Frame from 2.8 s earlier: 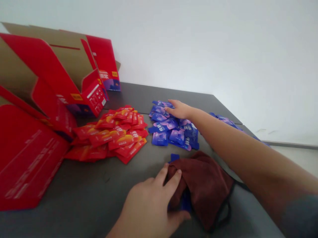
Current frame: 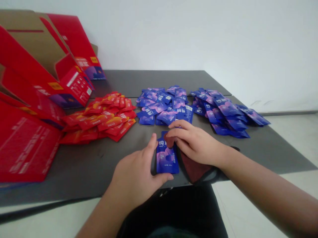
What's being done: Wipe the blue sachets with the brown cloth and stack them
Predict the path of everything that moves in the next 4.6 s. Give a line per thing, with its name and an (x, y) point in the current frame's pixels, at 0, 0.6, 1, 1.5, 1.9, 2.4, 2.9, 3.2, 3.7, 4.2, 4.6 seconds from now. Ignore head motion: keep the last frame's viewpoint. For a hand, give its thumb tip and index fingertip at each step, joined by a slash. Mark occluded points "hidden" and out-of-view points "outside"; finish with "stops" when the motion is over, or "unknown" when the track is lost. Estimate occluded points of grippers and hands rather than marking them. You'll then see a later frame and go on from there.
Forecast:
brown cloth: (195, 162) (197, 175) (196, 177) (195, 172) (193, 168) (194, 173) (190, 162) (199, 170) (192, 153) (194, 153) (192, 157)
blue sachet: (167, 157) (167, 158) (167, 159) (167, 157) (166, 157) (164, 154) (166, 156) (166, 155) (172, 145) (165, 153) (168, 158)
left hand: (166, 172)/(153, 135) (168, 170)/(159, 140) (168, 176)/(161, 143) (166, 177)/(161, 144) (162, 167)/(157, 136) (164, 170)/(157, 134) (167, 175)/(156, 136) (166, 175)/(156, 136) (176, 160)/(174, 151) (153, 167)/(161, 148) (170, 163)/(165, 145)
right hand: (177, 140)/(165, 141) (170, 155)/(167, 159) (167, 160)/(166, 155) (170, 153)/(170, 146) (172, 153)/(169, 142) (163, 162)/(162, 165) (168, 140)/(164, 139) (165, 162)/(163, 165) (179, 123)/(177, 122) (183, 118)/(182, 116) (178, 129)/(178, 122)

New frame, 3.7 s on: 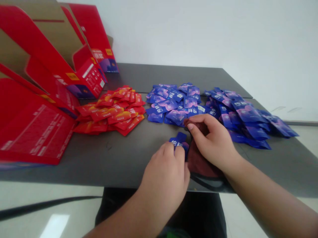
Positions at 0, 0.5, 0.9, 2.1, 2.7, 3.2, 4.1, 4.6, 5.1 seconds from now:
brown cloth: (201, 159) (204, 159) (202, 163) (201, 169) (203, 178) (205, 185) (200, 162) (220, 167) (212, 147)
blue sachet: (180, 147) (172, 154) (174, 160) (174, 157) (176, 161) (174, 161) (188, 136) (200, 116) (310, 113)
left hand: (183, 163)/(181, 153) (158, 166)/(168, 148) (177, 165)/(172, 145) (177, 175)/(167, 137) (176, 176)/(168, 137) (178, 179)/(167, 137) unknown
right hand: (190, 125)/(188, 123) (196, 120)/(195, 117) (189, 131)/(189, 124) (179, 141)/(179, 133) (176, 151)/(172, 152) (176, 160)/(170, 159) (175, 134)/(174, 135) (218, 122)/(210, 124) (315, 101)/(309, 106)

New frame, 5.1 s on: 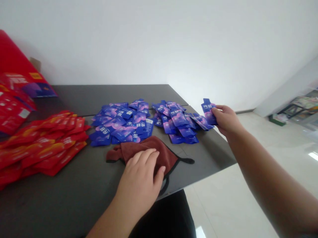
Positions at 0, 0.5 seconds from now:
blue sachet: (210, 112) (200, 120)
right hand: (208, 105)/(209, 108) (196, 118)/(197, 117)

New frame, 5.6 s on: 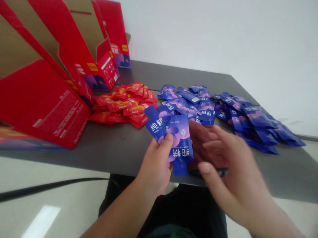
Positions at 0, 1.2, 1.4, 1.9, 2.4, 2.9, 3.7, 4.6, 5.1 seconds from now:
brown cloth: (201, 147) (201, 147) (201, 147) (201, 147) (201, 147) (201, 147) (206, 153) (208, 169) (204, 155)
blue sachet: hidden (174, 104) (174, 105) (170, 126) (173, 135) (161, 132) (162, 144) (175, 150) (176, 154)
pair of blue sachets: (171, 136) (164, 153) (158, 142) (154, 124) (164, 137) (151, 136) (129, 137) (116, 146) (116, 146)
left hand: (175, 131)/(174, 126) (168, 146)/(173, 137) (157, 136)/(162, 128) (160, 131)/(149, 114) (178, 154)/(163, 117) (165, 138)/(161, 130) (131, 136)/(125, 121) (181, 169)/(177, 132) (183, 171)/(175, 123)

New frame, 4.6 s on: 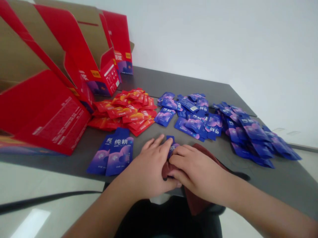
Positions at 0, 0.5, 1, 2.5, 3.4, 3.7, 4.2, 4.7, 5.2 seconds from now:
brown cloth: (203, 182) (199, 166) (199, 162) (195, 159) (199, 161) (202, 160) (208, 158) (210, 159) (217, 164)
blue sachet: (172, 159) (173, 163) (173, 163) (178, 164) (178, 155) (176, 156) (179, 160) stops
left hand: (177, 180)/(174, 142) (179, 182)/(172, 132) (177, 183)/(174, 134) (183, 191)/(176, 138) (182, 175)/(175, 135) (176, 174)/(174, 138) (183, 182)/(177, 139) (178, 177)/(176, 138) (176, 175)/(176, 140)
right hand: (170, 173)/(170, 173) (173, 151)/(173, 153) (175, 150)/(169, 150) (175, 170)/(166, 167) (175, 167)/(174, 169) (176, 161)/(177, 164) (185, 143)/(181, 140) (180, 159)/(181, 162) (186, 162)/(183, 161)

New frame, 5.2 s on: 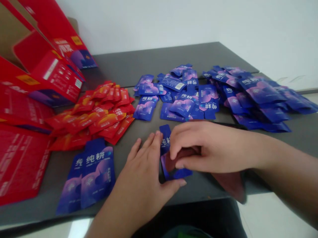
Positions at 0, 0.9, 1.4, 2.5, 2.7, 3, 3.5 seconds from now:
brown cloth: (219, 162) (206, 148) (214, 154) (212, 165) (212, 165) (205, 163) (211, 169)
blue sachet: (173, 155) (176, 148) (170, 155) (168, 156) (165, 153) (168, 156) (165, 155)
left hand: (174, 175)/(163, 136) (193, 169)/(184, 144) (176, 164)/(159, 128) (172, 171)/(156, 132) (174, 174)/(156, 128) (176, 174)/(157, 128) (178, 177)/(155, 127)
right hand: (179, 164)/(174, 166) (179, 118)/(178, 117) (179, 125)/(175, 121) (172, 148)/(167, 150) (168, 166)/(168, 168) (166, 138)/(168, 141) (171, 172)/(169, 177)

